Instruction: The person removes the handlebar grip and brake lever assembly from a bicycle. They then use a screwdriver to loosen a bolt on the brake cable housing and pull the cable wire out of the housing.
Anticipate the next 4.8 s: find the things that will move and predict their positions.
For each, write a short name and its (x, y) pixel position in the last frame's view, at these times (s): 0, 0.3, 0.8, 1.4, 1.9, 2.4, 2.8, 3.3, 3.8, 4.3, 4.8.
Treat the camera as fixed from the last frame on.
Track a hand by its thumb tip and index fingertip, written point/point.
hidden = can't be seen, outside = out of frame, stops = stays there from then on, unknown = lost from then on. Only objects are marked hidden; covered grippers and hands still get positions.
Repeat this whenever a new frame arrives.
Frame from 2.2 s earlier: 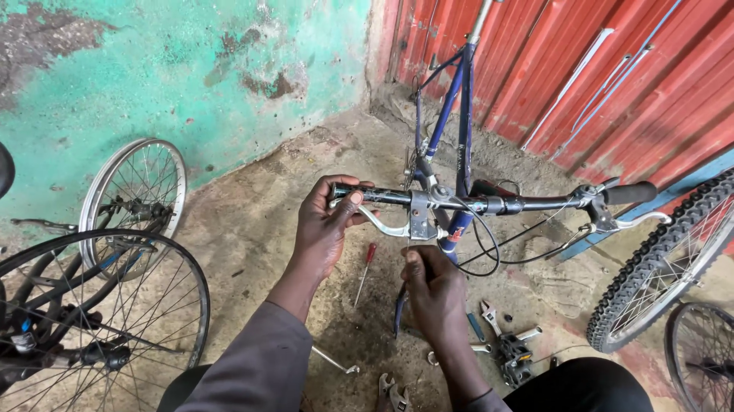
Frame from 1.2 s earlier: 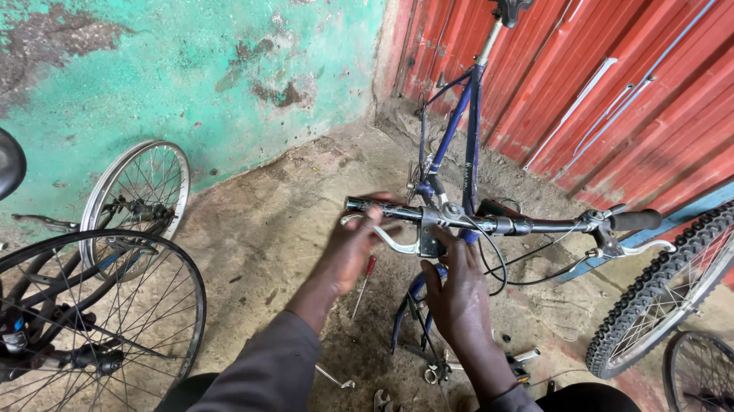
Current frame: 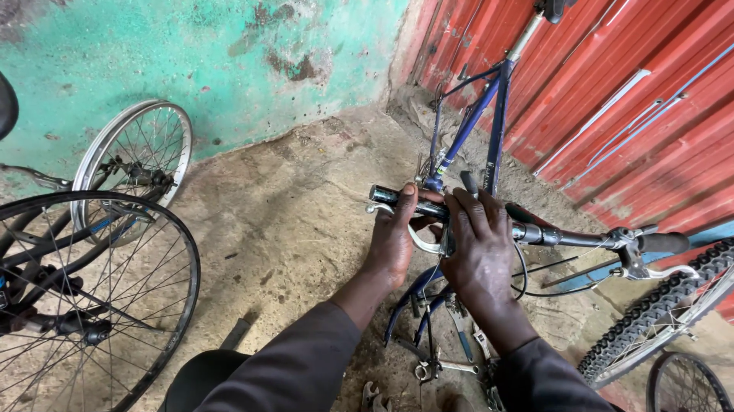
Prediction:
short black cable housing: (430, 338) (430, 338) (430, 338) (424, 355) (419, 370) (429, 366) (437, 362) (448, 357) (434, 363) hidden hidden
left hand: (413, 190)/(438, 198) (415, 189)/(438, 201) (436, 205)/(445, 219) (441, 267)/(439, 267) (438, 260)/(437, 266) (434, 251)/(427, 278) (400, 220)/(425, 240) (395, 192)/(405, 179) (392, 168)/(404, 199) stops
right hand: (432, 227)/(447, 197) (439, 232)/(449, 200) (470, 270)/(508, 208) (463, 268)/(492, 214) (468, 263)/(491, 215) (468, 265)/(495, 215) (463, 264)/(496, 214) (481, 287)/(490, 281) (465, 275)/(445, 293) (445, 275)/(432, 280) (445, 270)/(434, 278)

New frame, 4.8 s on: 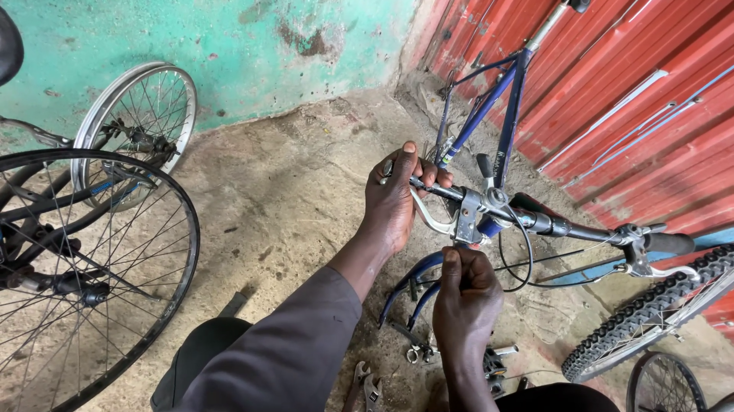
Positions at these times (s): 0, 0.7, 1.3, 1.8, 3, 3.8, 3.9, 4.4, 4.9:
thin steel brake cable wire: (452, 243) (450, 241) (450, 241) (447, 239) (445, 257) (447, 260) (447, 260) (444, 254) (438, 255)
short black cable housing: hidden hidden hidden hidden (441, 290) (453, 327) (453, 327) (451, 330) (445, 338)
left hand: (412, 143)/(416, 175) (410, 140)/(415, 175) (413, 141)/(417, 175) (412, 140)/(415, 172) (423, 159)/(426, 163) (414, 185)/(415, 192) (424, 202)/(423, 206) (438, 265)/(442, 271) (438, 267)/(450, 269)
right hand: (453, 253)/(441, 260) (448, 253)/(447, 251) (448, 255)/(447, 254) (446, 254)/(448, 245) (446, 297)/(445, 276) (475, 259)/(490, 236) (478, 252)/(488, 235) (492, 262)/(504, 240) (511, 303)/(517, 305)

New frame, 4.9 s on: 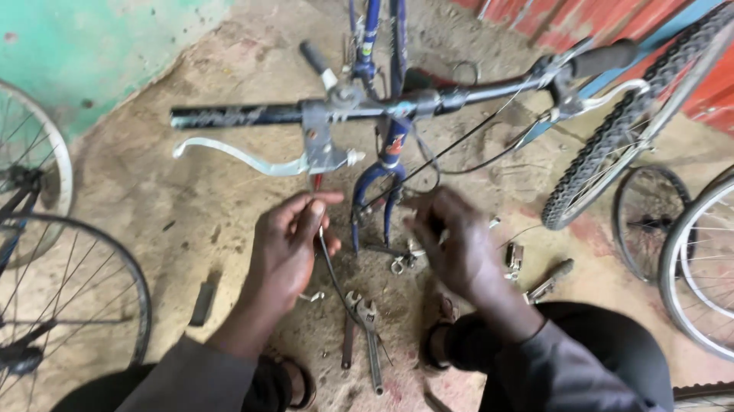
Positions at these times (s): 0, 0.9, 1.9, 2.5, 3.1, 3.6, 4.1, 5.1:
thin steel brake cable wire: (314, 192) (293, 204) (304, 206) (304, 206) (304, 206) (304, 206) (305, 210) (325, 221)
short black cable housing: (338, 286) (352, 265) (337, 271) (337, 271) (337, 271) (337, 271) (380, 237) (379, 285)
left hand: (319, 206)/(337, 201) (319, 215)/(326, 202) outside (293, 255)/(236, 216) (346, 123)/(318, 91) (316, 159)/(301, 132) (285, 206)/(279, 208) (313, 209)/(324, 205)
right hand: (406, 217)/(412, 217) (429, 210)/(423, 211) (574, 349)/(599, 343) (493, 243)/(505, 217) (508, 364)/(505, 346) (383, 345)/(385, 315) (298, 238)/(294, 246) (334, 229)/(317, 246)

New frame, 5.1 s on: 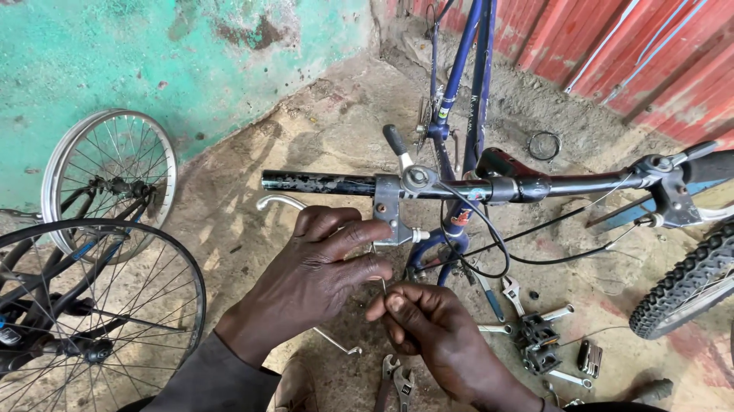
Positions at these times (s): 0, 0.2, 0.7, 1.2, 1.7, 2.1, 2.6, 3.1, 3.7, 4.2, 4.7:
thin steel brake cable wire: (382, 282) (392, 287) (396, 289) (394, 292) (387, 298) (392, 297) (384, 282) (406, 271) (410, 259) (410, 255) (413, 265)
left hand: (374, 277)/(386, 276) (389, 283)/(397, 283) (384, 274)/(399, 286) (384, 274)/(394, 283) (384, 286)/(388, 287) (393, 278)/(395, 286) (409, 269)/(404, 269) (418, 256)/(409, 257) (424, 244)/(413, 252) (422, 242)/(411, 253) (421, 257)/(416, 252)
right hand: (391, 301)/(371, 315) (405, 300)/(387, 314) (399, 302)/(384, 316) (398, 301)/(377, 318) (400, 304)/(380, 319) (405, 293)/(400, 308) (418, 281)/(404, 282) (419, 274)/(411, 268) (419, 265)/(415, 255) (422, 265)/(418, 255) (426, 268)/(421, 258)

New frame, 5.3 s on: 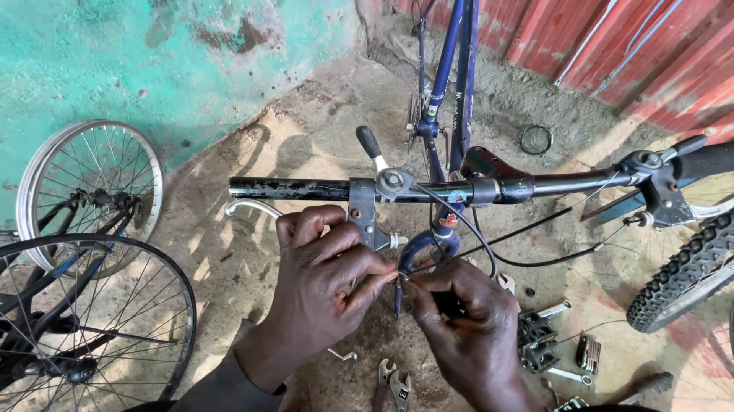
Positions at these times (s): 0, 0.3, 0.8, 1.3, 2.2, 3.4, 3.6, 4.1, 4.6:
thin steel brake cable wire: (403, 274) (401, 261) (401, 259) (396, 256) (406, 297) (419, 290) (347, 270) (318, 294) (305, 304)
short black cable housing: hidden hidden hidden hidden (432, 307) (477, 297) (479, 312) (484, 351) (469, 396)
left hand: (399, 264)/(374, 270) (396, 255)/(374, 267) (397, 246)/(373, 266) (394, 243)/(373, 265) (385, 294)/(397, 282) (393, 300)/(401, 289) (431, 338)/(439, 289) (442, 376)/(430, 304) (431, 383)/(457, 381)
right hand: (412, 281)/(415, 291) (408, 277)/(410, 289) (404, 273)/(404, 285) (395, 272)/(394, 277) (421, 313)/(416, 300) (466, 295)/(455, 302) (445, 336)/(447, 318) (544, 328)/(545, 322) (508, 379)/(493, 394)

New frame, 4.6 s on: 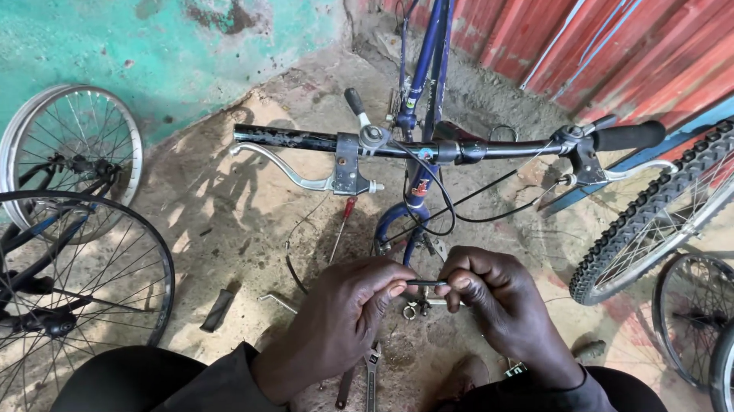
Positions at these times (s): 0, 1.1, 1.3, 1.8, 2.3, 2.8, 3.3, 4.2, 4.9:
thin steel brake cable wire: (300, 223) (321, 242) (320, 238) (367, 279) (370, 244) (380, 252) (303, 239) (433, 268) (348, 324)
short black cable housing: (424, 283) (434, 330) (387, 330) (417, 286) (392, 340) (369, 391) (378, 369) stops
left hand: (397, 285)/(417, 285) (401, 335)/(394, 325) (390, 333)/(381, 302) (370, 289)/(362, 267) (354, 264)/(340, 275) (373, 262)/(357, 272) (396, 328)/(389, 276) (387, 308)/(385, 301) (318, 246)/(311, 251)
right hand: (454, 275)/(444, 300) (435, 362)/(441, 297) (393, 353)/(397, 323) (441, 302)/(439, 297) outside/(724, 367) (393, 376)/(396, 345) (415, 281)/(392, 284) (508, 247)/(486, 257) (521, 238)/(495, 247)

